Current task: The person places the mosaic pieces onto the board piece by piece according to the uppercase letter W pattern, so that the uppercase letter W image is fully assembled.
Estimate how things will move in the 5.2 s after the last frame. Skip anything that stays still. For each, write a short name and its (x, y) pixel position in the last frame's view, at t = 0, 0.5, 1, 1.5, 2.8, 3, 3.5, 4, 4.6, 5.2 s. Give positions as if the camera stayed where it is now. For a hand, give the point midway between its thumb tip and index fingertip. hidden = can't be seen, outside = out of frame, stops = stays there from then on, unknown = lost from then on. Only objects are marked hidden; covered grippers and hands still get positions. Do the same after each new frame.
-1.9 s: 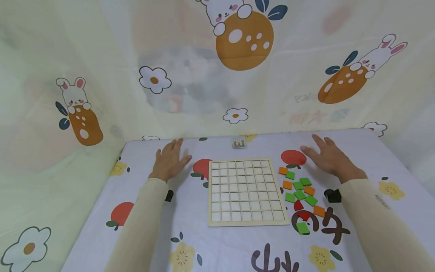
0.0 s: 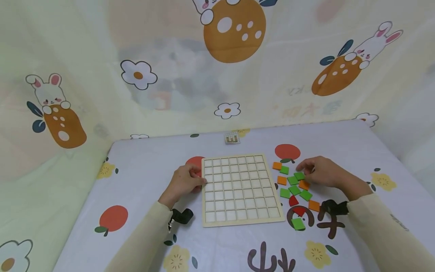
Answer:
green square tile: (299, 175) (300, 176) (299, 175) (299, 175) (295, 172) (295, 172) (295, 172) (282, 168) (261, 171) (254, 174)
right hand: (303, 173) (302, 174) (302, 175) (301, 175) (299, 168) (299, 170) (299, 170) (287, 169) (267, 172) (261, 173)

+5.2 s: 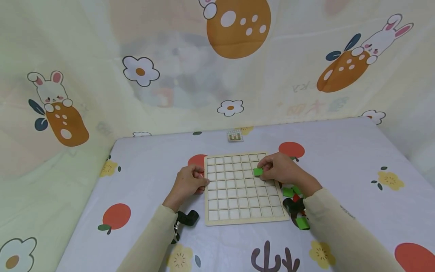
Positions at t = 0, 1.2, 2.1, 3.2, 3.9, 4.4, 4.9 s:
orange square tile: hidden hidden hidden (281, 163) (276, 163) (265, 172) (262, 176)
right hand: (265, 172) (264, 171) (264, 169) (285, 163) (280, 164) (271, 173) (267, 177)

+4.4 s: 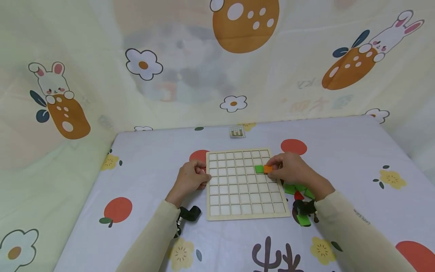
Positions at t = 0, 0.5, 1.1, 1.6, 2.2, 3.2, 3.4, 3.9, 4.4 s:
orange square tile: (268, 169) (264, 173) (262, 176) stops
right hand: (273, 170) (269, 174) (268, 176) (268, 177) (267, 177) (267, 176) (269, 174) (288, 166) (298, 168)

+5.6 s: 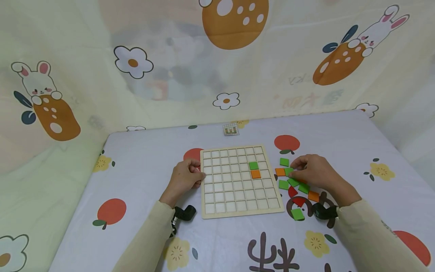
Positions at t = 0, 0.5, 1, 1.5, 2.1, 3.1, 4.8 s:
green square tile: (290, 172) (287, 172) (283, 171) (271, 176) (262, 181) (258, 183) (258, 183)
right hand: (295, 170) (294, 168) (290, 167) (278, 173) (269, 177) (266, 177) (303, 196)

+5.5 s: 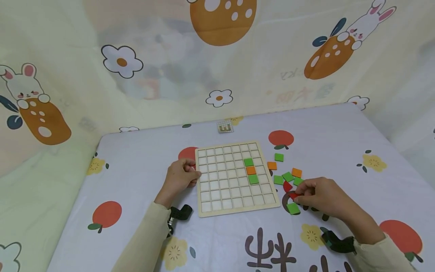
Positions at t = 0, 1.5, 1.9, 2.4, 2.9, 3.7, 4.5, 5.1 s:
red quarter-circle tile: (294, 196) (294, 200) (295, 201) (286, 194) (265, 188) (256, 188) stops
right hand: (299, 196) (295, 199) (297, 198) (291, 188) (272, 182) (263, 182) stops

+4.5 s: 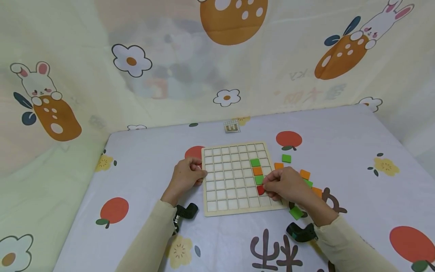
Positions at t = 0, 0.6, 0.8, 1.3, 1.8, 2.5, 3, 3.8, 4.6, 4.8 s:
green square tile: (296, 213) (296, 213) (296, 213) (296, 213) (296, 212) (296, 211) (296, 211) (297, 212) (280, 201) (271, 195)
right hand: (268, 184) (268, 183) (276, 184) (299, 202) (298, 212) (299, 211) (296, 209) (299, 210) (285, 200) (277, 195)

